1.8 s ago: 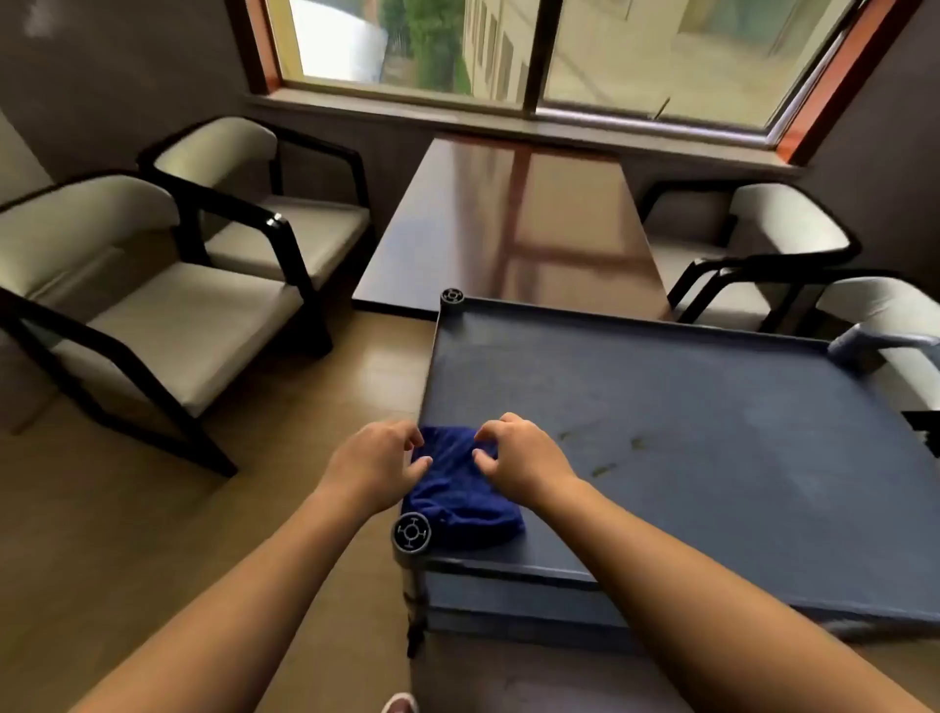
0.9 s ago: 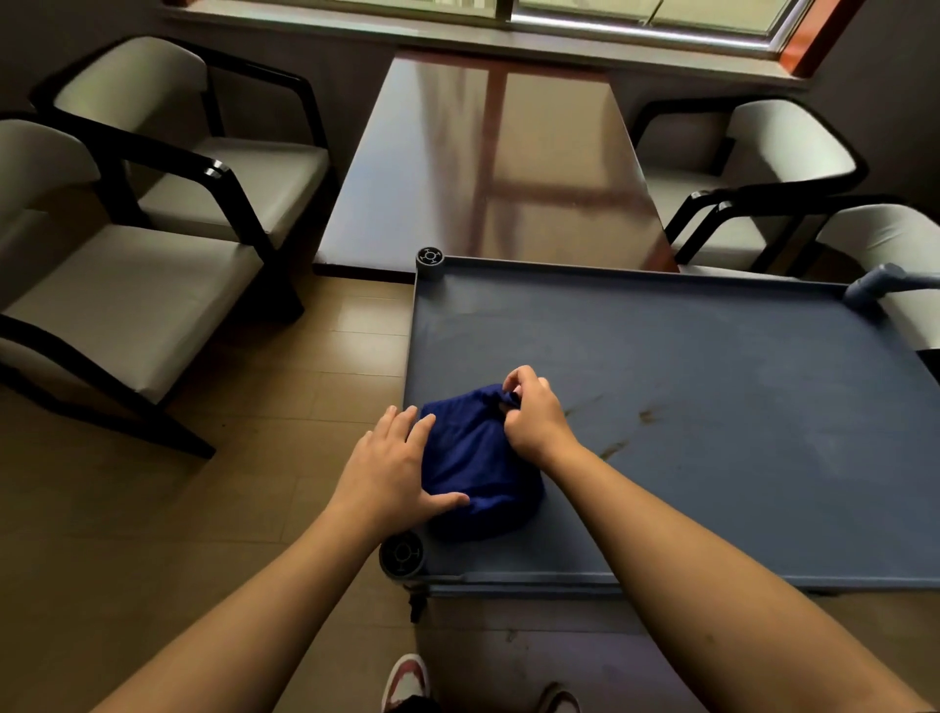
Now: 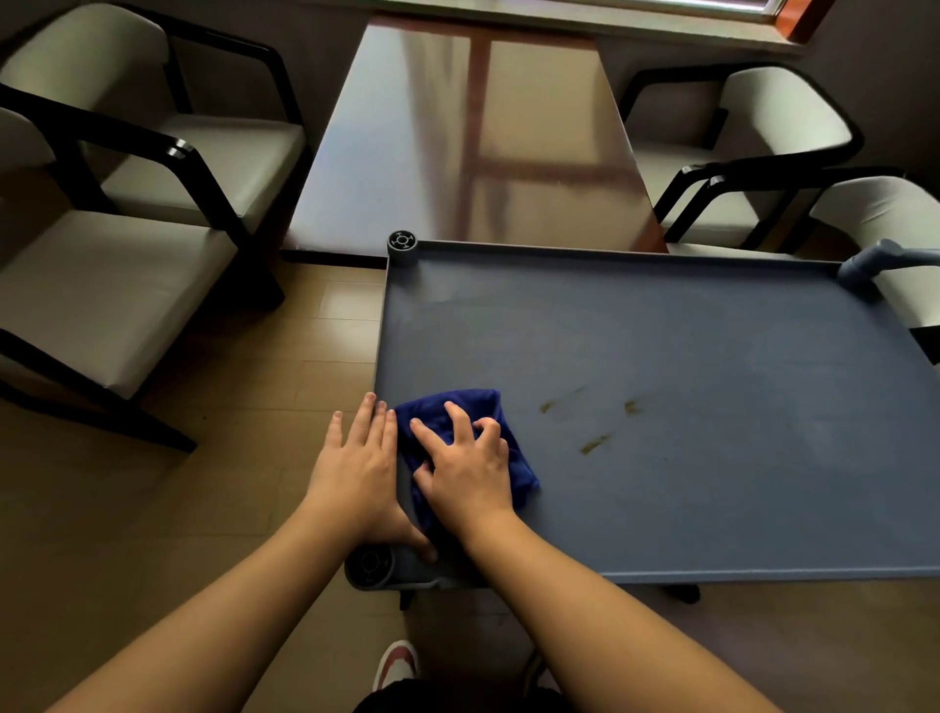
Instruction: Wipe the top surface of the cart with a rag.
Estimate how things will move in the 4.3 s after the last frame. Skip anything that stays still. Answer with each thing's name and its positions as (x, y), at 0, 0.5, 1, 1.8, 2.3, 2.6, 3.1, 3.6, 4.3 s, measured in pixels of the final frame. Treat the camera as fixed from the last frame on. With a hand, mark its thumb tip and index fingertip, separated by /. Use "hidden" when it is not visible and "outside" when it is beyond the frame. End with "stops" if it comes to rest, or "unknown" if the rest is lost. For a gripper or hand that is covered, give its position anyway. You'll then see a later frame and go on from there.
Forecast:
blue rag: (467, 453) (549, 454) (747, 475) (513, 412) (552, 410) (724, 420) (669, 391) (488, 347) (705, 365)
left hand: (443, 544)/(390, 403) (452, 553)/(394, 403) (468, 542)/(411, 398) (516, 498)/(442, 384) (520, 493)/(447, 378) stops
right hand: (425, 467)/(420, 422) (551, 464)/(529, 433) (724, 479)/(731, 443) (489, 415)/(483, 384) (544, 412)/(538, 386) (711, 417)/(709, 394) (671, 370)/(668, 346) (463, 349)/(450, 325) (712, 361)/(704, 343)

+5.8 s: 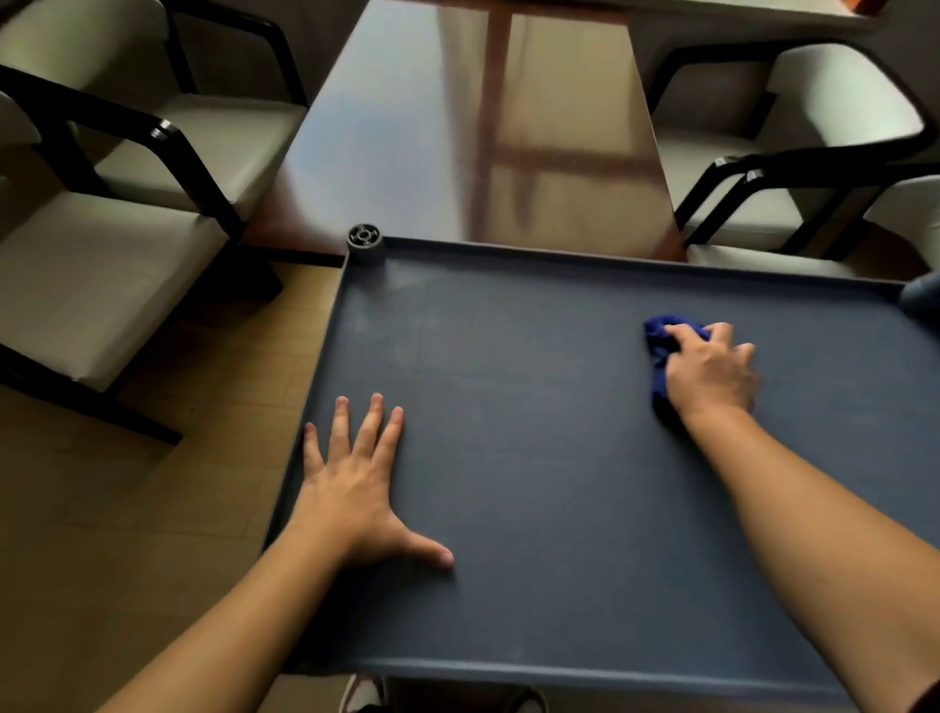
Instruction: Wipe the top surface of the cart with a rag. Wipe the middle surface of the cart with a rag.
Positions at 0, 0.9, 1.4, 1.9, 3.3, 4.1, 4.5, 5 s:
blue rag: (679, 362) (471, 530) (659, 621) (698, 645) (450, 563) (529, 546) (596, 569) (442, 526)
left hand: (458, 559)/(393, 399) (419, 702)/(386, 489) (423, 688)/(388, 489) (422, 706)/(395, 546) (451, 637)/(390, 531) (453, 640)/(404, 530) (451, 636)/(405, 528) (452, 636)/(412, 536)
right hand: (686, 350)/(679, 335) (447, 579)/(416, 550) (689, 690)/(652, 679) (716, 687)/(679, 647) (435, 551)/(432, 531) (549, 549)/(546, 529) (592, 563)/(603, 549) (443, 522)/(444, 503)

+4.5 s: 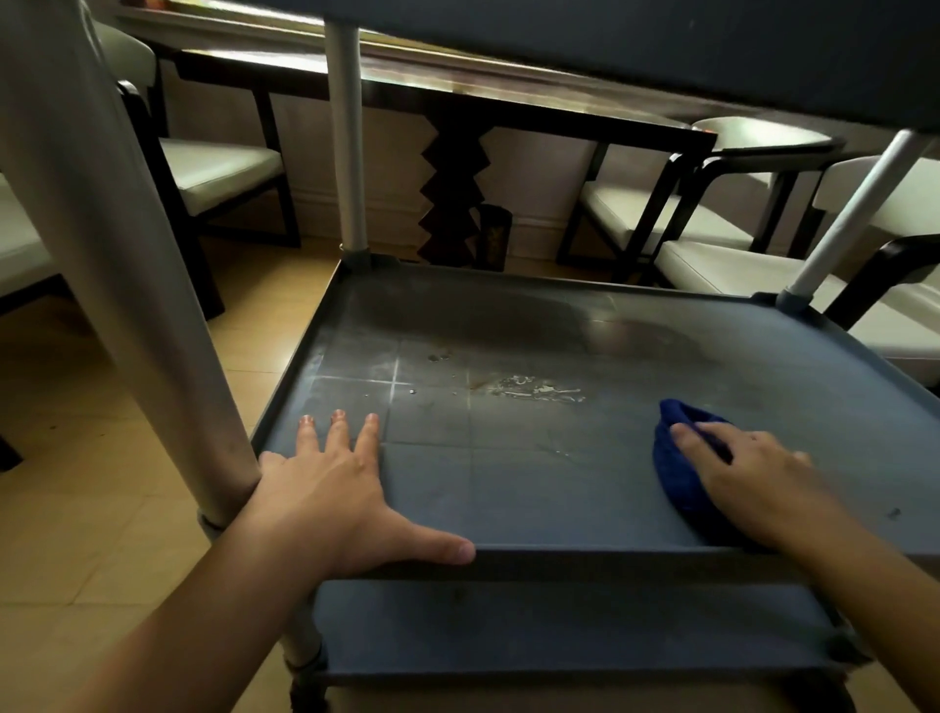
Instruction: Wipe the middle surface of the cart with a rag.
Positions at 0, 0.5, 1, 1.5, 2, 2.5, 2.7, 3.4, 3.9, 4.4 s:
blue rag: (696, 468) (439, 373) (403, 382) (724, 420) (433, 345) (418, 378) (486, 371) (558, 344) (417, 341) (655, 363)
left hand: (469, 548)/(371, 410) (470, 550)/(382, 420) (470, 554)/(396, 423) (476, 553)/(393, 421) (474, 557)/(401, 423) (474, 558)/(407, 422) (476, 556)/(402, 419) (480, 559)/(414, 417) (477, 564)/(419, 417) (482, 555)/(434, 411)
right hand: (690, 444)/(696, 442) (442, 349)/(441, 334) (410, 379)/(407, 363) (728, 400)/(731, 390) (399, 334)/(405, 312) (391, 377)/(387, 360) (471, 373)/(468, 358) (536, 309)/(536, 288) (397, 337)/(388, 327) (652, 331)/(654, 329)

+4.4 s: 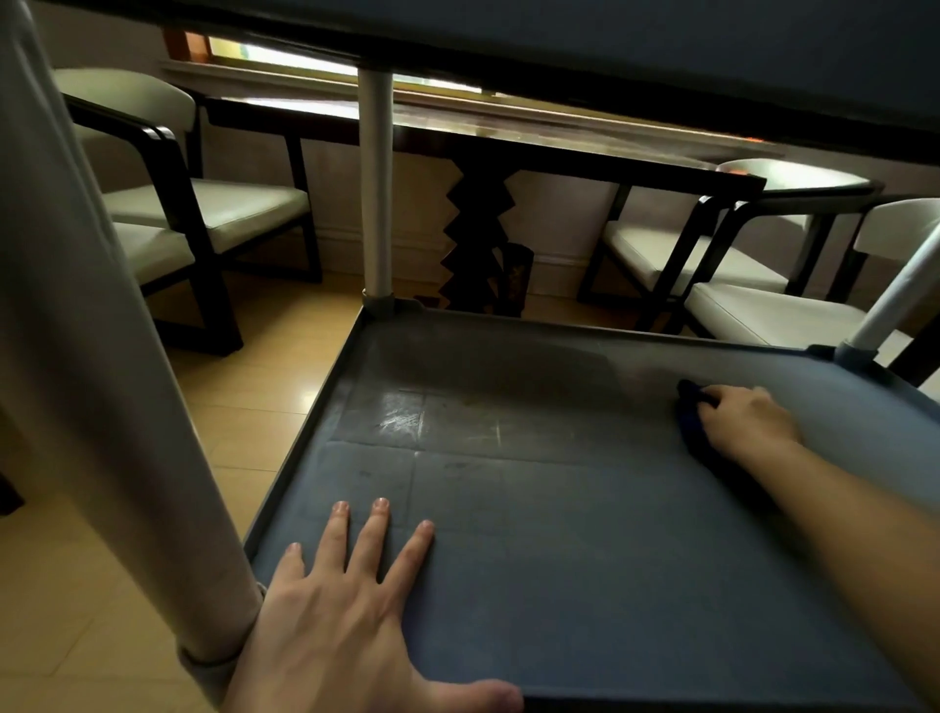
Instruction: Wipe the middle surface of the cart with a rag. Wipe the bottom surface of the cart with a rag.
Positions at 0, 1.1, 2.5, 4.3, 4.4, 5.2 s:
blue rag: (705, 426) (682, 405) (617, 627) hidden outside (413, 671)
left hand: outside/(464, 496) (524, 695)/(446, 487) (508, 707)/(401, 500) outside outside outside/(365, 646)
right hand: (702, 392)/(702, 387) (684, 395)/(690, 388) (638, 669)/(606, 672) unknown

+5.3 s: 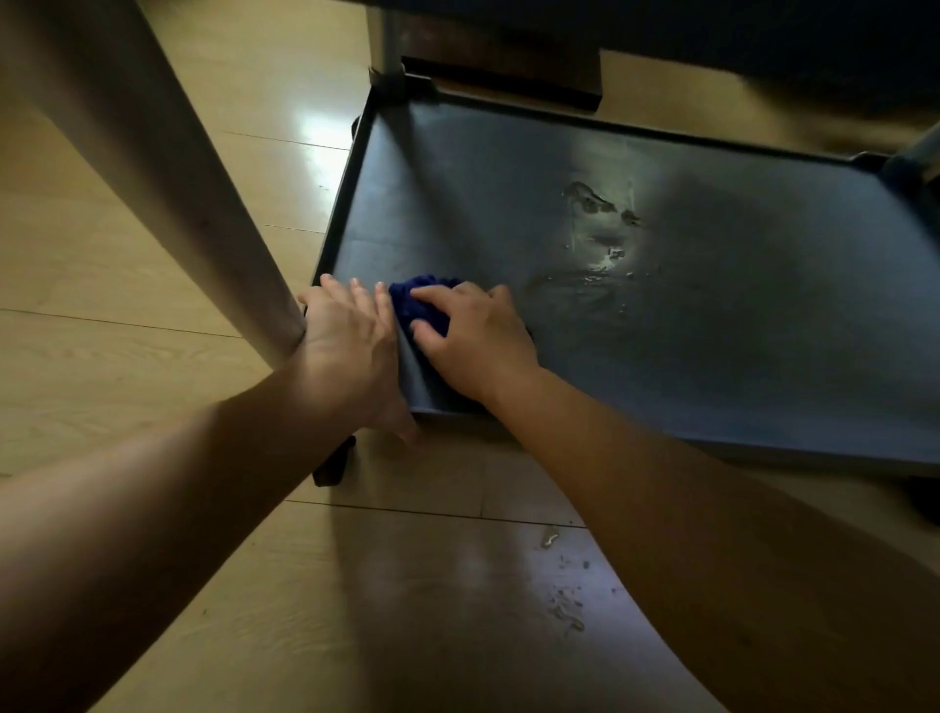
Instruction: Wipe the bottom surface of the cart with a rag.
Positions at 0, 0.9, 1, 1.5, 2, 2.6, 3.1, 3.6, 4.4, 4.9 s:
blue rag: (438, 315) (759, 372) (758, 366) (518, 267) (549, 272) (742, 297) (415, 213) (646, 216) (515, 254) (462, 370)
left hand: (421, 431)/(378, 276) (455, 435)/(412, 280) (486, 425)/(424, 269) (514, 401)/(430, 277) (512, 407)/(427, 282) (521, 382)/(433, 274) (509, 353)/(421, 251) (505, 349)/(420, 247) (470, 455)/(415, 300) (469, 435)/(411, 303)
right hand: (418, 322)/(419, 287) (763, 366)/(772, 342) (761, 361)/(772, 338) (506, 257)/(508, 224) (544, 263)/(539, 244) (746, 260)/(760, 242) (416, 201)/(409, 175) (650, 187)/(656, 179) (515, 228)/(514, 216) (459, 385)/(440, 357)

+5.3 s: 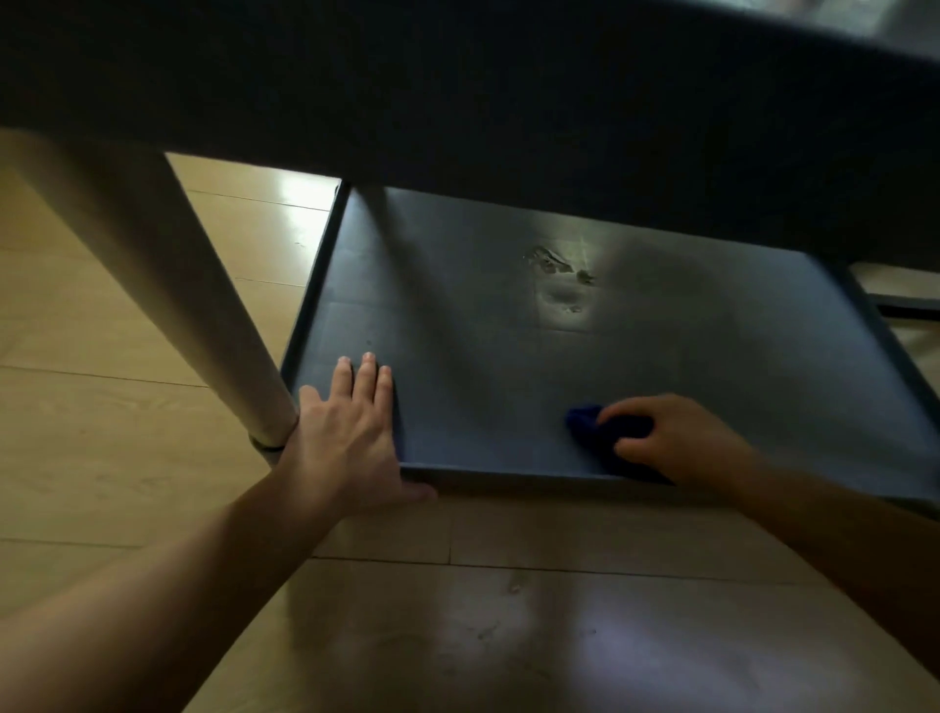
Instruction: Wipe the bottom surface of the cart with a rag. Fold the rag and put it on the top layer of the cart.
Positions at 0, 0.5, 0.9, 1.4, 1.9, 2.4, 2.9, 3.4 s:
blue rag: (614, 438) (457, 357) (635, 385) (703, 408) hidden hidden hidden hidden
left hand: (440, 485)/(384, 354) (444, 479)/(384, 352) (443, 480)/(383, 353) (470, 461)/(383, 353) unknown
right hand: (628, 452)/(606, 428) (456, 346)/(454, 321) (640, 371)/(638, 350) (687, 394)/(705, 360) unknown

